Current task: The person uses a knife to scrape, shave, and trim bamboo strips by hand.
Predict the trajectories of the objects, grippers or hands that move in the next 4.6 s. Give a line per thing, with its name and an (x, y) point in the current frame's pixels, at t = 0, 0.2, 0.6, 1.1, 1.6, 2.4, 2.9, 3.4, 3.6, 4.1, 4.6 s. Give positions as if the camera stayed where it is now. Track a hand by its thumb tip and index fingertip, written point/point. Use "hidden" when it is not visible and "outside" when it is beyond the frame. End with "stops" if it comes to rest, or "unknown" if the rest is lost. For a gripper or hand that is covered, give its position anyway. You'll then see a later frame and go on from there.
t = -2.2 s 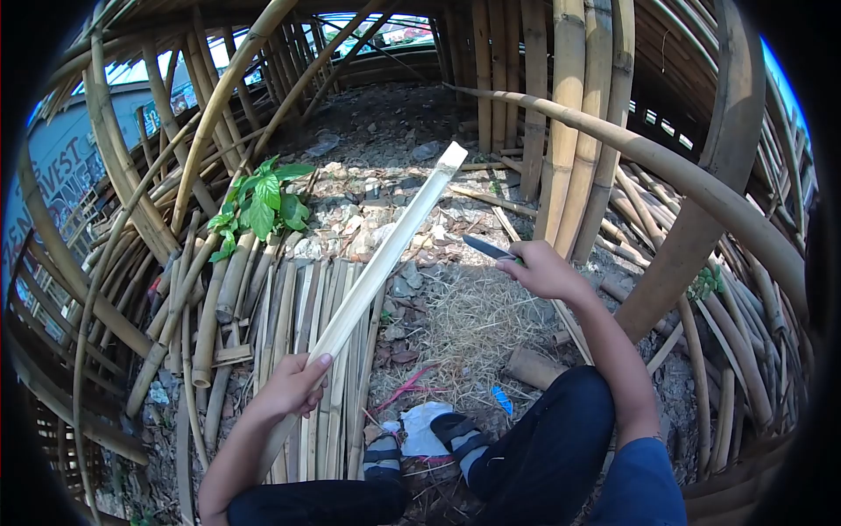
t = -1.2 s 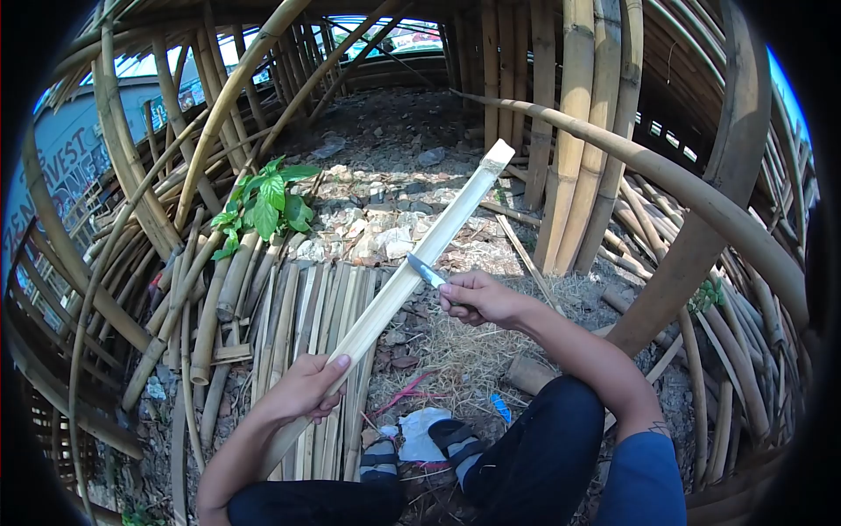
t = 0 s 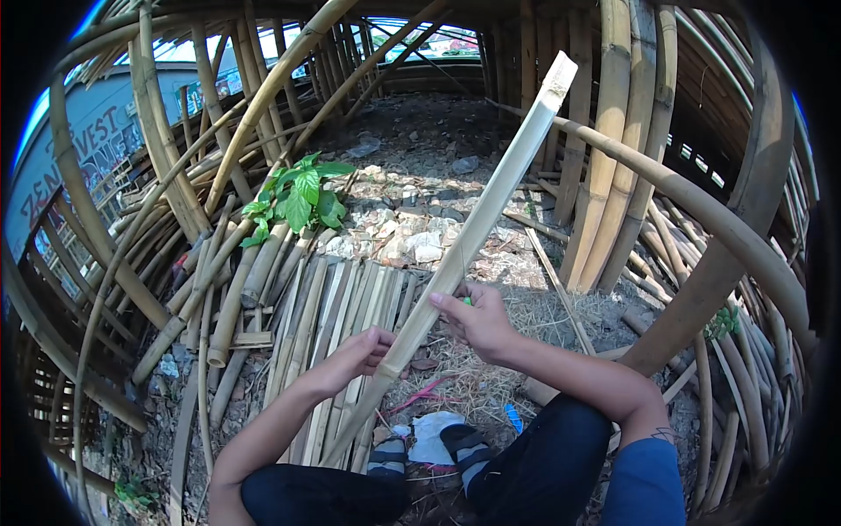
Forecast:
long pale bamboo strip: (453, 267) (459, 272) (432, 289) (435, 275) (437, 277) (437, 276) (436, 274) (433, 277) (431, 278) (434, 276) (437, 291)
green-handled knife: (465, 301) (474, 289) (479, 285) (422, 320) (424, 323) (427, 319) (427, 316) (443, 301) (444, 301) (454, 290) (488, 262)
left hand: (380, 329)/(402, 347) (392, 341)/(408, 350) (404, 336)/(407, 354) (397, 323)/(400, 346) (403, 326)/(410, 332) (408, 325)/(411, 328) (406, 321)/(406, 338) (407, 324)/(402, 344) (407, 324)/(399, 345) (405, 326)/(397, 348) (405, 339)/(394, 361)
right hand: (434, 297)/(438, 307) (449, 285)/(456, 296) (468, 272)/(465, 288) (422, 326)/(439, 350) (417, 333)/(454, 341) (420, 329)/(455, 338) (420, 326)/(455, 338) (438, 309)/(474, 327) (437, 310)/(474, 324) (447, 298)/(485, 316) (484, 270)/(509, 297)

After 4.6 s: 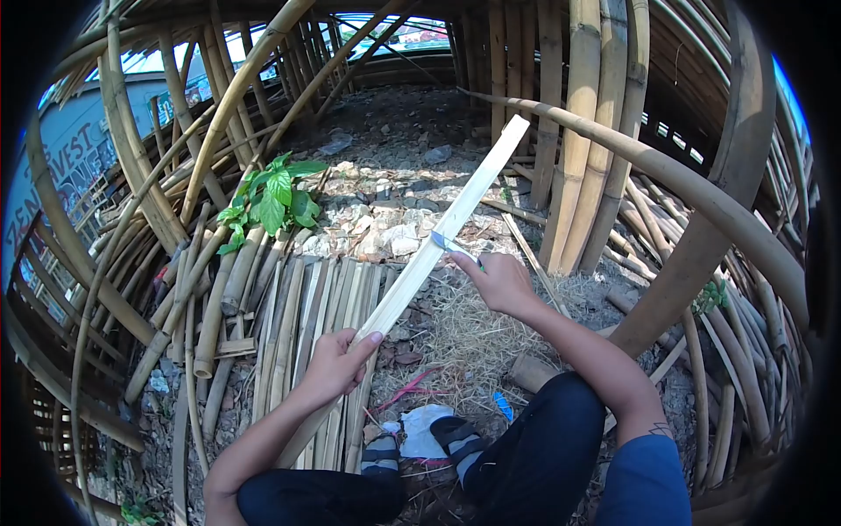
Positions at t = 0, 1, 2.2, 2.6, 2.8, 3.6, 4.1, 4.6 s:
long pale bamboo strip: (407, 284) (393, 281) (403, 317) (402, 295) (404, 302) (404, 323) (408, 334) (400, 330)
green-handled knife: (459, 251) (400, 316) (500, 236) (418, 313) (415, 306) (474, 253) (515, 234) (452, 283)
left hand: (378, 337)/(369, 359) (362, 316)/(371, 343) (358, 355)/(358, 383) (360, 339)/(364, 371) (368, 338)/(369, 370) (385, 358)/(369, 389) (383, 371)/(363, 400) (375, 366)/(363, 395)
right hand: (455, 259)/(484, 285) (396, 325)/(439, 330) (502, 243)/(519, 280) (428, 315)/(448, 317) (420, 315)/(441, 312) (478, 260)/(493, 272) (518, 241)/(530, 258) (464, 285)/(480, 294)

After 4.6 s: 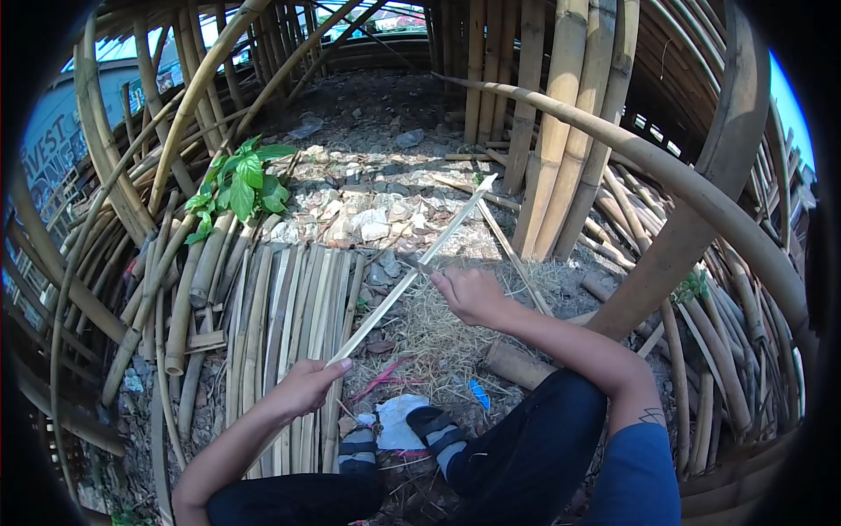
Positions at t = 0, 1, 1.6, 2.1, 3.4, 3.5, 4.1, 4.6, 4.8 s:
long pale bamboo strip: (372, 321) (377, 337) (380, 335) (383, 332) (390, 287) (391, 287) (397, 305) (384, 300) (366, 292)
green-handled knife: (426, 270) (483, 242) (506, 230) (502, 240) (415, 314) (396, 335) (370, 352) (367, 340) (418, 274)
left hand: (347, 360)/(336, 391) (353, 380)/(334, 406) (347, 381)/(327, 404) (348, 382)/(327, 406) (347, 367)/(338, 368) (350, 362)/(347, 359) (358, 369)/(362, 362) (353, 365)/(356, 359) (339, 363)/(341, 364)
right hand: (438, 272)/(455, 281) (489, 251)/(498, 266) (504, 239)/(515, 257) (505, 244)/(516, 261) (414, 320)/(418, 335) (396, 338)/(403, 358) (375, 357)/(384, 380) (376, 342)/(389, 365) (422, 278)/(425, 306)

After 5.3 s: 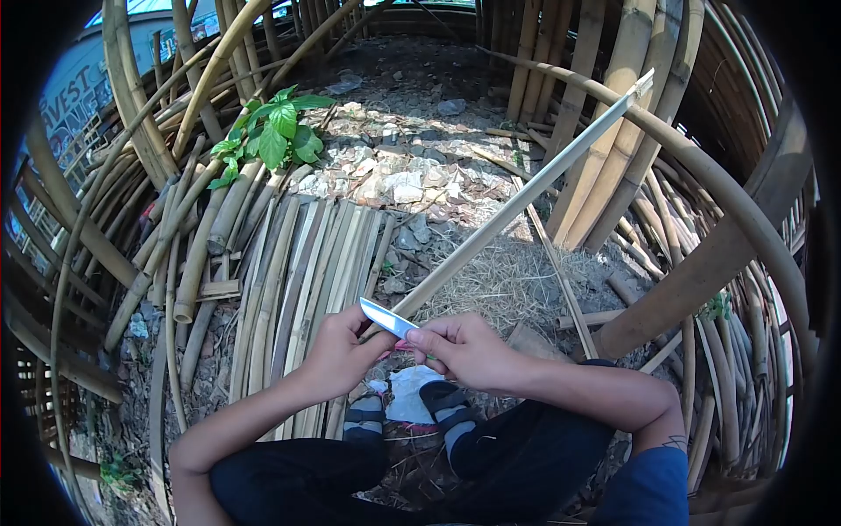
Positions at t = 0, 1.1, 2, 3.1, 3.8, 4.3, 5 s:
long pale bamboo strip: (445, 270) (428, 266) (407, 261) (425, 263) (412, 267) (434, 261) (409, 274)
green-handled knife: (401, 327) (399, 319) (464, 246) (422, 291) (490, 230) (439, 282) (512, 221)
left hand: (393, 334)/(398, 324) (381, 321)/(378, 313) (370, 317)/(361, 317) (380, 315)/(373, 306) (370, 319)/(361, 322) (380, 314)/(370, 314) (359, 329)/(347, 328)
right hand: (410, 331)/(416, 360) (405, 322)/(411, 351) (470, 249)/(471, 281) (431, 294)/(439, 321) (500, 230)/(499, 262) (446, 286)/(453, 313) (522, 220)/(520, 249)

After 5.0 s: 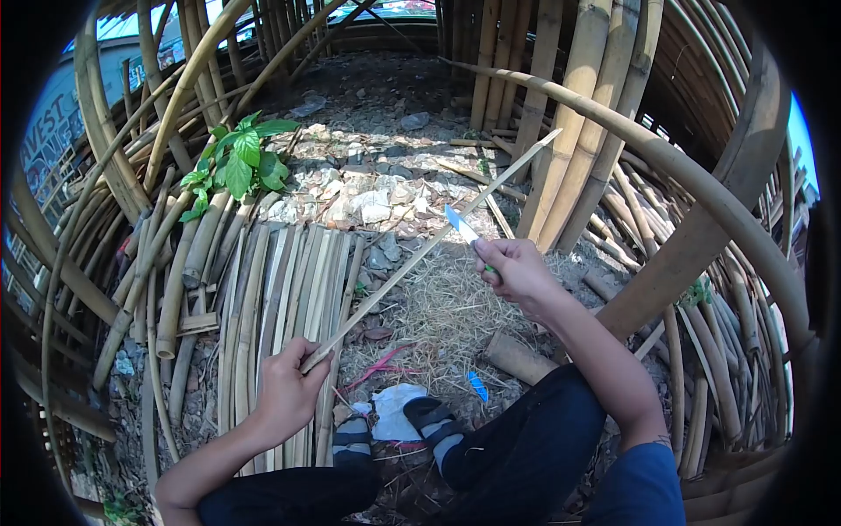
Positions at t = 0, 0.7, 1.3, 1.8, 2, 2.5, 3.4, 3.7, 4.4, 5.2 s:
long pale bamboo strip: (372, 300) (376, 300) (379, 299) (380, 294) (378, 289) (375, 298) (377, 315) (368, 323) (361, 329) (365, 345)
green-handled knife: (470, 237) (449, 253) (434, 258) (457, 243) (464, 232) (497, 209) (533, 210) (529, 217) (455, 267) (499, 258)
left hand: (328, 357)/(317, 357) (338, 355)/(324, 367) (329, 353)/(319, 356) (325, 354)/(317, 351) (323, 350)/(315, 349) (319, 359)/(310, 358) (324, 364)/(310, 373) (321, 367)/(305, 383) (316, 371)/(301, 389) (322, 379)/(306, 398)
right hand: (481, 235)/(481, 264) (447, 257)/(470, 270) (438, 261)/(461, 288) (452, 248)/(477, 264) (460, 240)/(484, 256) (500, 214)/(513, 242) (534, 213)/(546, 232) (531, 222)/(542, 230) (475, 260)/(491, 258) (500, 263)/(506, 273)

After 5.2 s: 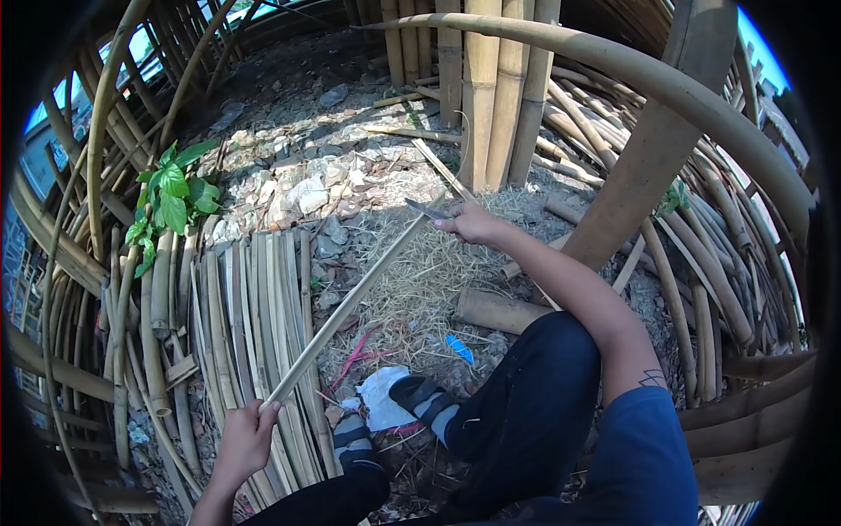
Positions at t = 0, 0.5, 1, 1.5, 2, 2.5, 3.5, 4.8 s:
long pale bamboo strip: (307, 355) (307, 352) (305, 350) (295, 349) (266, 336) (303, 331) (318, 297) (306, 286)
green-handled knife: (434, 214) (433, 206) (429, 197) (358, 287) (452, 231) (465, 268) (472, 257) (318, 216)
left hand: (275, 404)/(270, 425) (276, 402)/(267, 423) (273, 401)/(266, 423) (266, 403)/(263, 424) (243, 393)/(246, 414) (273, 381)/(278, 410) (253, 329)/(289, 371) (299, 320)/(307, 332)
right hand: (435, 221)/(448, 228) (431, 217)/(444, 218) (427, 205)/(440, 222) (371, 298)/(392, 279) (455, 240)/(475, 241) (467, 279)/(486, 277) (454, 278)/(472, 269) (320, 243)/(330, 235)

